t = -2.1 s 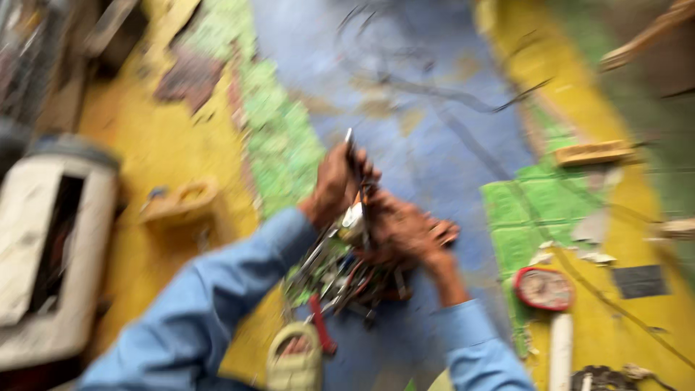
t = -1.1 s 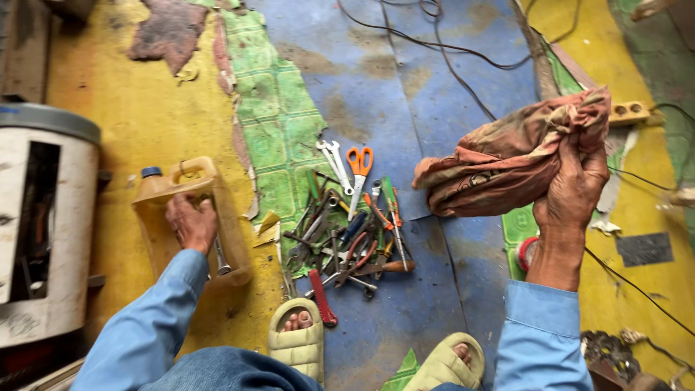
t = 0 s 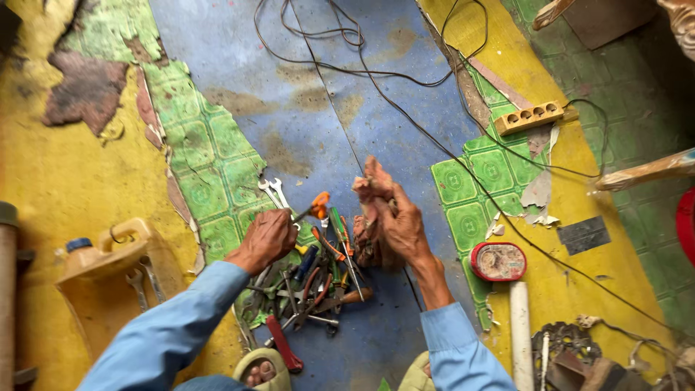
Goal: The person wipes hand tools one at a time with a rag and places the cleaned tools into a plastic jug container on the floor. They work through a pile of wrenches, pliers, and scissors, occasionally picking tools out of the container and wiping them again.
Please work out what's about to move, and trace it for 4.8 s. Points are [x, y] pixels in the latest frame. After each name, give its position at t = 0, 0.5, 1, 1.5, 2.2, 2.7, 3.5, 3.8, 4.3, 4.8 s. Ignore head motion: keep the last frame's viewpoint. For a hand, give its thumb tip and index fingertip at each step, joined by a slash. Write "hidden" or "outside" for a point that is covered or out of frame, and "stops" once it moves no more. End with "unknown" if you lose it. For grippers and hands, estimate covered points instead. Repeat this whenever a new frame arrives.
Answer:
dirty reddish rag: [372, 217] [346, 246] [342, 233] [346, 231] [362, 232] [377, 225] [349, 236] [351, 242] [371, 217] [334, 236]
orange-handled scissors: [309, 211] [292, 226] [326, 176] [320, 187] [325, 200] [329, 222] [344, 175] [346, 185] [281, 170] [295, 178]
left hand: [298, 223]/[289, 222] [285, 191]/[276, 195] [315, 192]/[310, 197] [316, 204]/[315, 207] [322, 209]/[319, 212] [320, 227]/[320, 231] [338, 197]/[344, 180] [338, 194]/[338, 189] [290, 158]/[300, 175] [298, 162]/[317, 180]
right hand: [376, 201]/[374, 186] [304, 228]/[293, 193] [340, 189]/[340, 170] [343, 192]/[332, 184] [349, 195]/[345, 200] [388, 178]/[386, 177] [351, 193]/[348, 184] [356, 196]/[349, 189] [386, 188]/[383, 185] [320, 227]/[306, 211]

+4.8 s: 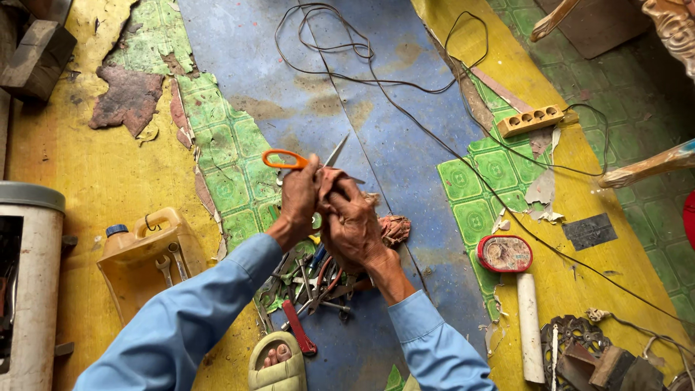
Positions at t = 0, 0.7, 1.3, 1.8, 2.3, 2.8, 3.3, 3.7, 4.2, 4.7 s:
dirty reddish rag: [347, 217] [347, 230] [363, 220] [391, 212] [447, 195] [420, 220] [424, 236] [422, 235] [452, 205] [380, 219]
orange-handled scissors: [313, 166] [307, 189] [137, 287] [166, 295] [168, 289] stops
green-handled screwdriver: hidden hidden hidden [357, 243] [357, 243] [357, 243] [353, 244] [343, 238] [342, 204] [384, 195]
left hand: [315, 154]/[332, 170] [302, 163]/[311, 172] [176, 288]/[156, 271] [206, 309]/[188, 295] [286, 264]/[283, 250] [346, 238]/[348, 230] [343, 235]/[350, 228] [335, 243]/[342, 230] [337, 209]/[333, 211] [369, 213]/[368, 211]
right hand: [335, 209]/[323, 194] [342, 195]/[337, 185] [375, 178]/[371, 175] [418, 162]/[404, 164] [475, 175]/[472, 157] [441, 199]/[438, 184] [458, 205]/[453, 197] [459, 206]/[454, 198] [509, 190]/[508, 188] [389, 194]/[386, 191]

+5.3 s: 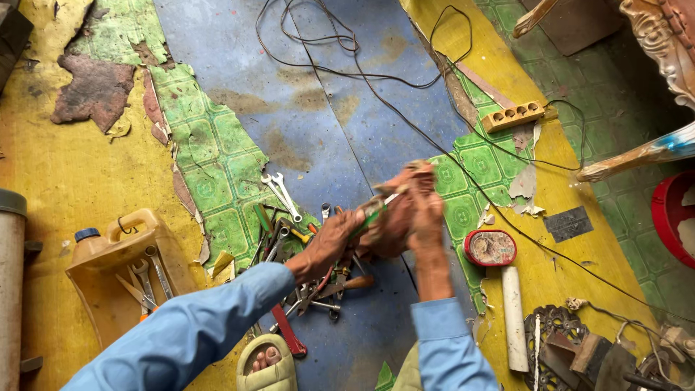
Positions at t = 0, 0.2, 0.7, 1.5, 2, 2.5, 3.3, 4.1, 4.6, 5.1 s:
dirty reddish rag: [396, 215] [371, 214] [365, 219] [354, 234] [424, 207] [435, 211] [445, 206] [428, 216] [379, 200] [370, 199]
green-handled screwdriver: [379, 210] [370, 187] [371, 184] [255, 206] [131, 333] [127, 307] [130, 289] stops
orange-handled needle-nose pliers: [344, 242] [344, 242] [344, 242] [344, 242] [344, 242] [344, 242] [344, 242] [357, 209] [360, 201] [340, 195]
left hand: [359, 210]/[355, 230] [347, 200]/[352, 222] [357, 208]/[352, 217] [255, 186]/[267, 205] [144, 303]/[150, 312] [130, 292]/[137, 302] [298, 266]/[302, 250] [341, 221]/[333, 224] [343, 216]/[340, 221] [338, 217]/[334, 211]
right hand: [408, 181]/[404, 178] [382, 189]/[372, 180] [373, 189]/[364, 181] [353, 208]/[346, 198] [450, 164]/[447, 160] [460, 170]/[455, 171] [468, 175]/[468, 168] [448, 195]/[441, 191] [379, 176]/[365, 192] [351, 181]/[350, 196]

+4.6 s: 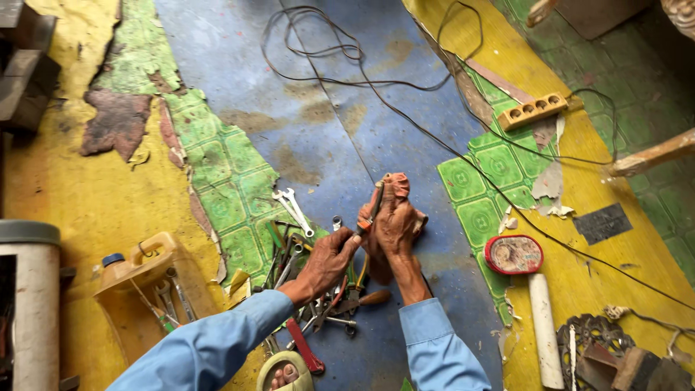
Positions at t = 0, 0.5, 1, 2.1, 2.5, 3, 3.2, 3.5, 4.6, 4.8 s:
dirty reddish rag: [391, 212] [381, 211] [367, 211] [345, 242] [363, 227] [368, 250] [421, 217] [439, 209] [413, 238] [399, 241]
orange-handled needle-nose pliers: [369, 215] [347, 212] [361, 204] [291, 209] [312, 222] [264, 212] [152, 260] [130, 343] [151, 304] [151, 304]
left hand: [354, 230]/[352, 235] [348, 232]/[344, 226] [351, 226]/[351, 235] [308, 191]/[325, 200] [320, 199]/[332, 213] [238, 197]/[260, 203] [167, 234]/[179, 246] [146, 296]/[154, 308] [333, 278]/[322, 265] [334, 272]/[324, 261]
right hand: [389, 187]/[376, 204] [361, 194]/[361, 209] [383, 190]/[364, 203] [340, 215]/[340, 218] [334, 223]/[336, 216] [353, 218]/[361, 224] [435, 168]/[425, 181] [465, 159]/[451, 164] [434, 211]/[427, 203] [414, 216]/[406, 202]

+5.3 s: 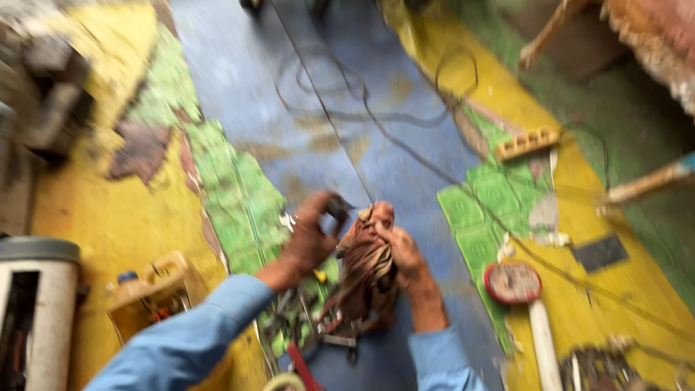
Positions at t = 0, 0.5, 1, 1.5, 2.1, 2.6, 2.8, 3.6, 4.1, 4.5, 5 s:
dirty reddish rag: [366, 266] [374, 224] [395, 219] [395, 221] [391, 220] [389, 223] [383, 225] [386, 225] [358, 240] [346, 250] [340, 271]
blue-handled screwdriver: [339, 210] [380, 242] [394, 241] [384, 237] [378, 236] [375, 238] [372, 237] [372, 237] [348, 204] [338, 206] [328, 212]
left hand: [346, 230]/[343, 219] [379, 257]/[373, 234] [378, 261]/[381, 255] [360, 261]/[362, 253] [361, 265]/[360, 257] [359, 264]/[356, 250] [362, 262]/[359, 247] [365, 244]/[370, 240] [345, 218]/[356, 209] [342, 213]/[346, 208] [329, 201]/[340, 204]
right hand: [383, 223]/[374, 223] [399, 206]/[395, 208] [433, 191]/[426, 189] [424, 201]/[419, 193] [413, 201]/[411, 201] [408, 200]/[403, 206] [396, 209]/[390, 210] [398, 206]/[388, 204] [361, 217]/[358, 211] [343, 227]/[345, 223] [342, 226]/[335, 231]

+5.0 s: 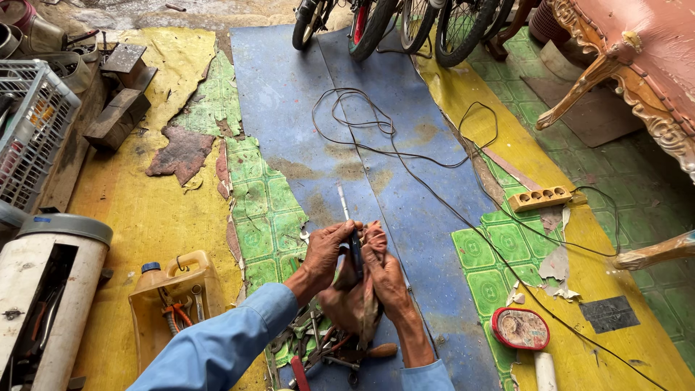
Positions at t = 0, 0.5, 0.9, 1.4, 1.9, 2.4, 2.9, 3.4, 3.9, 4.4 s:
dirty reddish rag: [356, 291] [400, 275] [425, 270] [455, 277] [423, 292] [407, 287] [365, 277] [383, 275] [403, 273] [392, 279]
blue-handled screwdriver: [352, 234] [287, 249] [179, 332] hidden hidden hidden hidden hidden hidden hidden
dark long-nose pliers: hidden hidden [286, 332] [286, 332] [296, 315] [305, 283] [361, 258] [385, 235] [379, 237] [386, 256]
left hand: [354, 223]/[363, 228] [272, 230]/[280, 234] [183, 308]/[185, 316] [251, 306]/[245, 305] [305, 307]/[299, 302] [310, 280]/[306, 284] [354, 244]/[361, 256] [379, 237]/[386, 232] [377, 241]/[382, 238] [381, 263]/[379, 263]
right hand: [364, 248]/[356, 252] [426, 248]/[429, 238] [465, 231]/[458, 222] [502, 251]/[500, 249] [447, 269]/[450, 252] [415, 268]/[415, 247] [377, 250]/[372, 231] [406, 238]/[396, 234] [417, 238]/[409, 230] [421, 235]/[409, 236]

